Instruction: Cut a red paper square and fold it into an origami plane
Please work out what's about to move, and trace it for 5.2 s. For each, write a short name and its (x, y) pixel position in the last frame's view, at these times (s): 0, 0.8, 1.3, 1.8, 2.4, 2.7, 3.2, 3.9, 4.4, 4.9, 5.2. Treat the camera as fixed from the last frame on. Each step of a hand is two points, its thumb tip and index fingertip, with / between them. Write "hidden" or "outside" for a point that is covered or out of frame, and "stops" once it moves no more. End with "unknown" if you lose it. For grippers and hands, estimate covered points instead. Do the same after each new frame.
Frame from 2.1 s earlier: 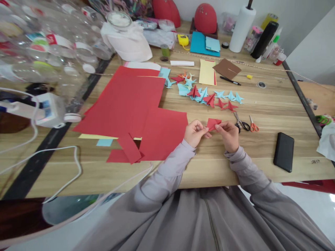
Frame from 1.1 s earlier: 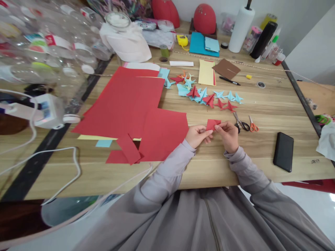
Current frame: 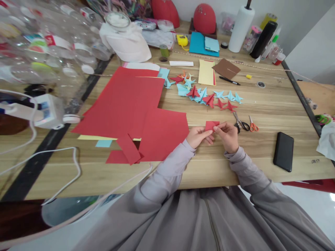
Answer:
right hand: (213, 127)/(216, 129) (211, 129)/(214, 134) (212, 128)/(216, 136) (212, 127)/(215, 136) (212, 127)/(213, 134) (212, 126)/(214, 136) (211, 127)/(212, 136) (210, 128)/(213, 137) (209, 129)/(211, 139) (211, 128)/(214, 137) (211, 128)/(214, 137)

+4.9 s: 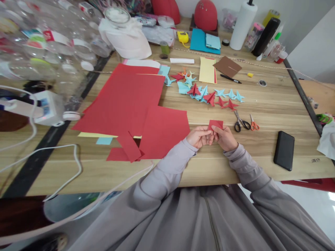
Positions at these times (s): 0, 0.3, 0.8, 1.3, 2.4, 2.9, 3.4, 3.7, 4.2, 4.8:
small folded red paper square: (216, 125) (216, 125) (218, 123) (215, 125) (211, 126) (211, 127) (212, 127) (210, 130) (209, 129) (207, 131)
left hand: (214, 132)/(214, 135) (213, 130)/(212, 134) (212, 128)/(210, 132) (214, 127)/(207, 131) (206, 119)/(205, 130) (209, 122)/(206, 130) (211, 123)/(206, 130) (208, 121)/(206, 127) (210, 123)/(207, 124) (209, 122)/(207, 122)
right hand: (212, 126)/(215, 136) (212, 126)/(215, 136) (214, 124)/(216, 133) (214, 124)/(212, 133) (208, 129)/(208, 133) (207, 131)/(208, 134) (208, 129)/(209, 133) (212, 127)/(213, 126) (211, 128)/(209, 124) (209, 132)/(206, 127)

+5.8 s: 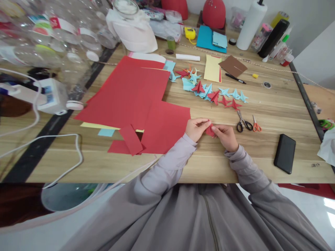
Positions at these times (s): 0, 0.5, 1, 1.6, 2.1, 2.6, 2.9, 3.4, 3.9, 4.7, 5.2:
small folded red paper square: (210, 130) (210, 131) (211, 131) (212, 129) (213, 128) (211, 131) (210, 131) (214, 129) (216, 129) stops
left hand: (213, 122)/(211, 121) (213, 123)/(211, 123) (215, 124)/(211, 124) (215, 131)/(212, 122) (216, 129)/(212, 122) (215, 125)/(212, 126) (216, 125)/(212, 127) (212, 122)/(213, 123) (217, 127)/(215, 127) (217, 129)/(216, 131) (218, 129)/(216, 132)
right hand: (212, 128)/(209, 132) (211, 128)/(209, 133) (212, 128)/(211, 133) (213, 126)/(214, 132) (213, 127)/(214, 132) (212, 129)/(213, 134) (211, 129)/(212, 134) (214, 127)/(213, 129) (216, 127)/(217, 128) (216, 128)/(217, 130) (217, 128)/(217, 132)

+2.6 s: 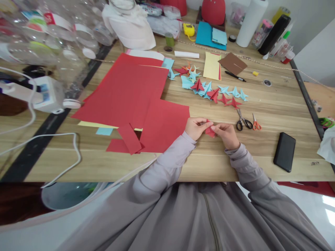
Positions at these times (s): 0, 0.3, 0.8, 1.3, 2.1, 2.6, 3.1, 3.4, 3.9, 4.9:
small folded red paper square: (210, 130) (210, 130) (213, 127) (215, 127) (216, 128) (216, 128) (218, 129) (217, 128) (220, 127) (216, 125)
left hand: (215, 123)/(212, 125) (215, 124)/(211, 125) (212, 120)/(212, 121) (216, 125)/(214, 126) (217, 128)/(216, 130) (217, 127)/(215, 131) (217, 127)/(213, 129) (217, 126)/(212, 129) (217, 127)/(215, 128) (216, 125)/(215, 125)
right hand: (211, 127)/(212, 132) (211, 127)/(211, 132) (214, 125)/(213, 128) (215, 125)/(217, 126) (216, 126)/(216, 128) (216, 126)/(217, 130) (219, 123)/(220, 129) (218, 125)/(219, 128) (223, 120)/(221, 128) (216, 126)/(215, 127)

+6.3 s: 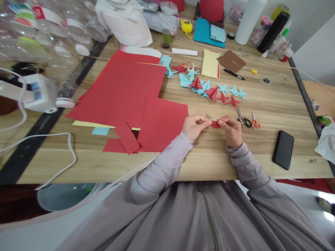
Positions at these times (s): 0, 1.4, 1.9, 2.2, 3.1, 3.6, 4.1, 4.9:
left hand: (214, 122)/(210, 124) (218, 130)/(212, 133) (219, 130)/(213, 132) (220, 129)/(209, 133) (211, 123)/(209, 124) (213, 121)/(207, 119) (215, 124)/(213, 124) (214, 122)/(213, 119)
right hand: (218, 122)/(219, 122) (213, 124)/(217, 127) (214, 122)/(219, 128) (215, 121)/(216, 125) (214, 125)/(215, 124) (218, 122)/(219, 119) (212, 125)/(213, 119) (216, 122)/(216, 120)

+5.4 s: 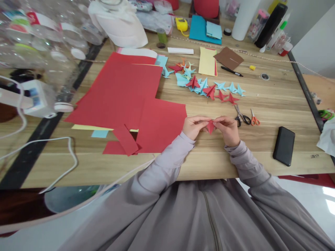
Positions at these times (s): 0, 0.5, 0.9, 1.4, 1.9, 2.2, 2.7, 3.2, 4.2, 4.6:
left hand: (210, 122)/(211, 119) (210, 120)/(209, 120) (212, 124)/(210, 117) (211, 125)/(208, 120) (213, 128)/(210, 114) (211, 123)/(210, 117) (212, 124)/(212, 120) (213, 126)/(206, 126) (214, 125)/(211, 124) (213, 125)/(209, 124)
right hand: (213, 122)/(214, 122) (215, 123)/(214, 121) (212, 121)/(212, 122) (213, 124)/(214, 127) (216, 119)/(217, 122) (213, 123)/(214, 119) (216, 118)/(216, 122) (215, 119)/(215, 122) (213, 120)/(217, 130) (214, 119)/(218, 129)

